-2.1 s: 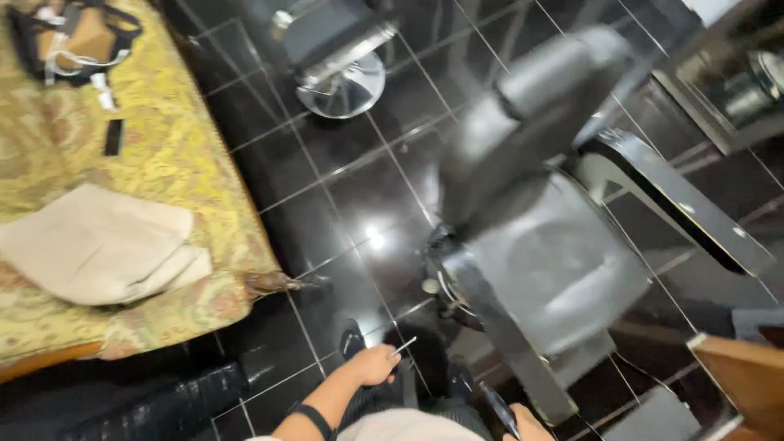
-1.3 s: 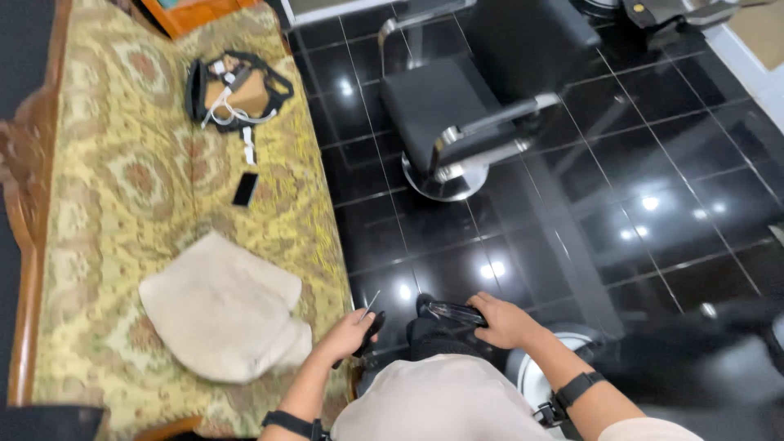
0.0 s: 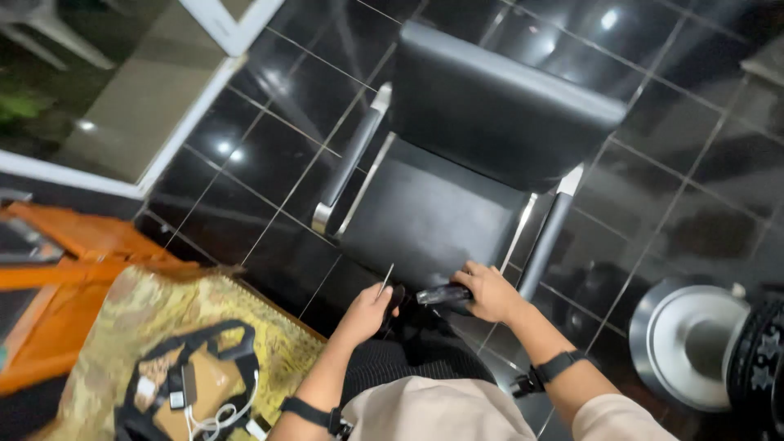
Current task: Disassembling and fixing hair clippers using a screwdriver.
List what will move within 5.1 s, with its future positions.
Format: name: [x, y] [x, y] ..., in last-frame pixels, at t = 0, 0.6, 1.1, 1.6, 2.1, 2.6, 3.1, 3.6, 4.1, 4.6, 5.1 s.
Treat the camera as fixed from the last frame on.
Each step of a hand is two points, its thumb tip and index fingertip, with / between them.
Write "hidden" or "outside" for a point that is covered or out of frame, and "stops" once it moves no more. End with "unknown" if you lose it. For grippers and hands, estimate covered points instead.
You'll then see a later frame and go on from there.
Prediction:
black and chrome hair clipper: [445, 295] [483, 231] [515, 187] [530, 176] stops
small red-handled screwdriver: [386, 281] [434, 201] [453, 151] [486, 171] [491, 179] [474, 182] [478, 188] stops
black-handled screwdriver: hidden [436, 244] [468, 194] hidden hidden hidden hidden hidden hidden hidden hidden
black brush with oval handle: [393, 306] [459, 212] [492, 160] [504, 174] [512, 182] [497, 191] [493, 193] [485, 195] [488, 200] stops
left hand: [388, 286]/[391, 304] [444, 207]/[453, 226] [469, 154]/[476, 171] [495, 178]/[492, 193] [504, 190]/[499, 203] [490, 196]/[487, 210] [490, 202]/[477, 210] [481, 200]/[472, 197] [482, 211]/[478, 203] [487, 208]/[483, 200] [491, 208]/[484, 205]
right hand: [469, 303]/[452, 278] [500, 241]/[479, 227] [542, 192]/[556, 164] [506, 217]/[529, 196] [518, 219]/[535, 208] [522, 220]/[530, 211] [516, 229]/[531, 217] [518, 234]/[532, 218] [509, 229]/[526, 234] [502, 220]/[517, 233] [503, 218]/[521, 226]

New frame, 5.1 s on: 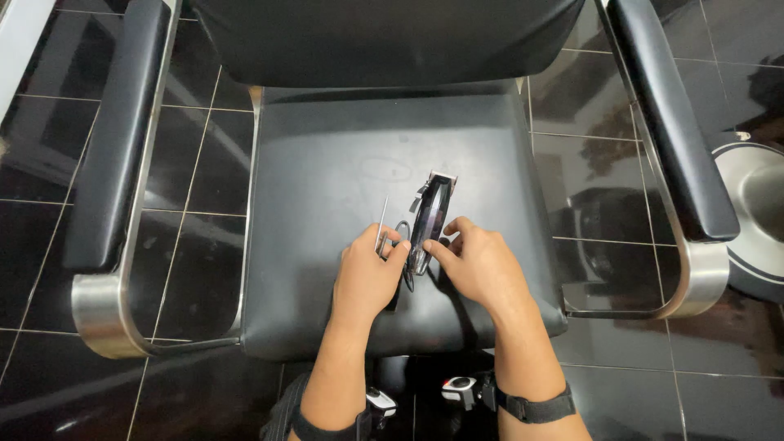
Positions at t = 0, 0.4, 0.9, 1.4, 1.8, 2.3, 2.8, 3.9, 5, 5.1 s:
black and chrome hair clipper: [430, 222] [439, 226] [449, 224] [431, 226] [438, 220] [436, 223] [438, 228] [321, 261] [340, 258] [342, 259]
small red-handled screwdriver: [380, 230] [388, 234] [379, 235] [367, 253] [364, 221] [368, 234] [369, 228] [377, 223] stops
black-handled screwdriver: hidden hidden [390, 298] [377, 274] [380, 262] stops
tiny blade screw: hidden hidden hidden hidden hidden hidden hidden [344, 200] [385, 208] [387, 207]
left hand: [406, 244]/[395, 243] [412, 250]/[398, 244] [394, 243]/[407, 234] [376, 240]/[396, 216] [370, 228]/[370, 203] [376, 243]/[374, 220] [371, 245]/[368, 217] [348, 214]/[361, 224] [386, 223]/[396, 227] [389, 224]/[397, 230]
right hand: [427, 245]/[451, 236] [423, 253]/[457, 224] [435, 260]/[471, 199] [434, 256]/[471, 204] [441, 261]/[471, 211] [442, 258]/[466, 225] [449, 249]/[468, 237] [418, 275]/[421, 264] [408, 276]/[413, 266] [406, 271]/[417, 265]

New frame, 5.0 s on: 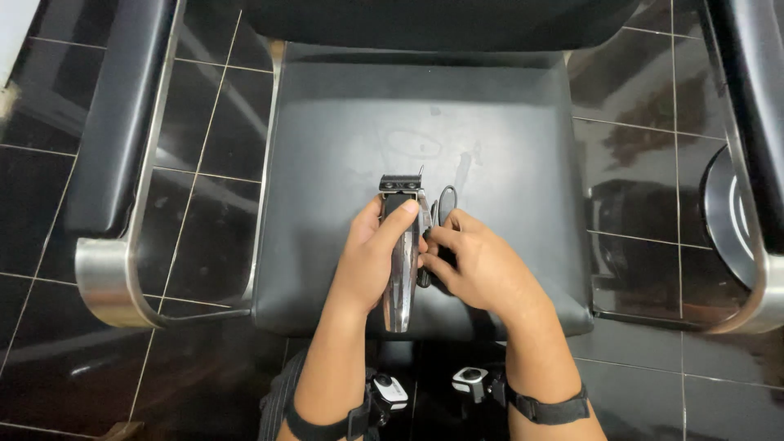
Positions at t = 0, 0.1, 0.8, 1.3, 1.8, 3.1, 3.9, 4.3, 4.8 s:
black and chrome hair clipper: [401, 251] [401, 251] [381, 251] [382, 248] [380, 249] [393, 249] [405, 263] [400, 274] [418, 247]
black-handled screwdriver: [425, 256] [425, 256] [441, 262] [437, 261] [440, 255] [417, 269] [443, 236] [500, 238] [530, 242]
tiny blade screw: [410, 186] [412, 186] [391, 182] [390, 181] [389, 181] [406, 183] [422, 195] [427, 219] [434, 232]
left hand: [411, 203]/[419, 208] [414, 205]/[420, 211] [370, 192]/[399, 214] [372, 191]/[399, 209] [371, 191]/[398, 208] [391, 194]/[410, 205] [409, 209]/[420, 224] [419, 232]/[406, 233] [435, 270]/[424, 228]
right hand: [426, 261]/[432, 251] [424, 255]/[436, 250] [434, 273]/[452, 246] [430, 267]/[448, 235] [437, 267]/[450, 235] [413, 270]/[449, 231] [441, 259]/[457, 231] [497, 247]/[498, 228] [517, 242]/[525, 225]

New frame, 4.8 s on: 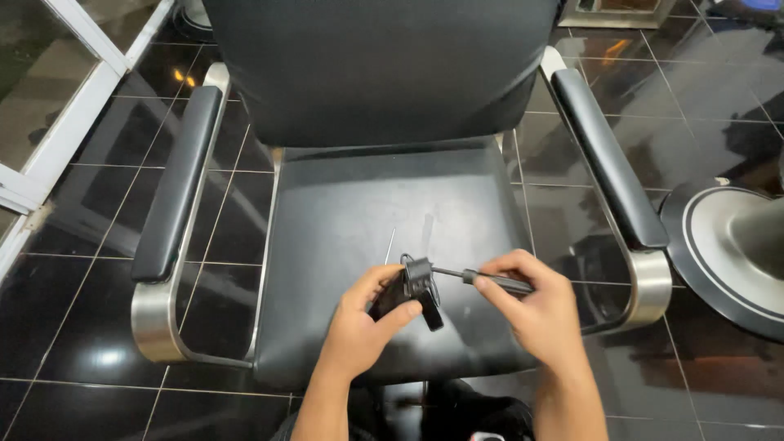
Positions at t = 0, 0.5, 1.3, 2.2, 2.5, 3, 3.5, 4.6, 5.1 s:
black-handled screwdriver: [488, 281] [526, 268] [502, 294] [496, 291] [495, 290] [497, 294] [492, 293] [476, 286] [476, 277]
tiny blade screw: [414, 276] [419, 285] [433, 283] [430, 284] [432, 285] [436, 287] [436, 290] [427, 283] [426, 282]
left hand: [417, 307]/[407, 275] [414, 302]/[409, 261] [427, 301]/[414, 267] [429, 295]/[418, 270] [434, 295]/[416, 268] [437, 296]/[420, 272] [434, 298]/[418, 276] [429, 296]/[414, 292] [430, 297]/[418, 291]
right hand: [480, 283]/[484, 269] [530, 270]/[541, 257] [501, 288]/[514, 286] [484, 288]/[521, 276] [494, 283]/[520, 276] [498, 284]/[520, 284] [487, 295]/[514, 277] [474, 298]/[509, 266] [486, 287]/[516, 259]

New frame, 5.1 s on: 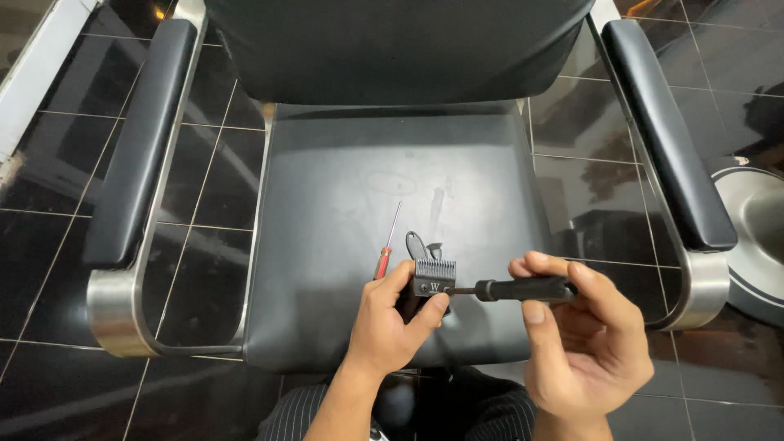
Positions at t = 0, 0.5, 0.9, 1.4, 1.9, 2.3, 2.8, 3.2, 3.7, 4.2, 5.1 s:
black-handled screwdriver: [514, 289] [512, 294] [512, 296] [512, 297] [517, 296] [516, 297] [514, 296] [510, 293] [509, 296] [512, 292] [554, 309]
right hand: [524, 299]/[569, 267] [524, 302]/[574, 275] [519, 302]/[569, 279] [514, 308]/[572, 285] [524, 302]/[579, 286] [516, 304]/[576, 288] [525, 298]/[579, 286] [521, 301]/[566, 282] [512, 299]/[562, 279] [521, 295]/[563, 275] [566, 295]/[590, 278]

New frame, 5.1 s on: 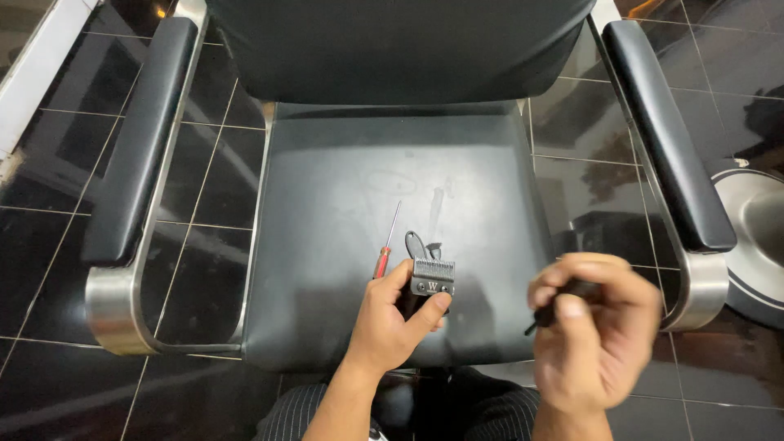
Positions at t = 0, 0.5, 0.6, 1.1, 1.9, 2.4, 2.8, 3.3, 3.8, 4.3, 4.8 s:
black and chrome hair clipper: [428, 283] [423, 281] [425, 281] [425, 284] [426, 289] [433, 301] [434, 309] stops
black-handled screwdriver: [557, 306] [488, 305] [489, 303] [486, 304] [509, 286] hidden hidden hidden hidden [519, 279] [506, 315]
tiny blade screw: [445, 289] [439, 287] [443, 289] [448, 290] [482, 268] [473, 283] [474, 281] [476, 281] [477, 279] [474, 279] hidden
left hand: [447, 296]/[437, 292] [438, 292]/[437, 287] [441, 292]/[437, 291] [443, 295]/[435, 292] [436, 307]/[434, 296] [447, 318]/[439, 290] [450, 325]/[441, 294] [447, 327]/[437, 296] [444, 327]/[435, 295] [443, 326]/[433, 292] [440, 332]/[439, 291]
right hand: [569, 293]/[594, 275] [454, 303]/[447, 278] [453, 301]/[450, 282] [452, 301]/[457, 280] [483, 275]/[489, 266] [472, 279]/[484, 283] [477, 278]/[480, 278] [478, 280]/[486, 281] [478, 280]/[485, 277] [489, 262]/[493, 256] [449, 326]/[458, 279]

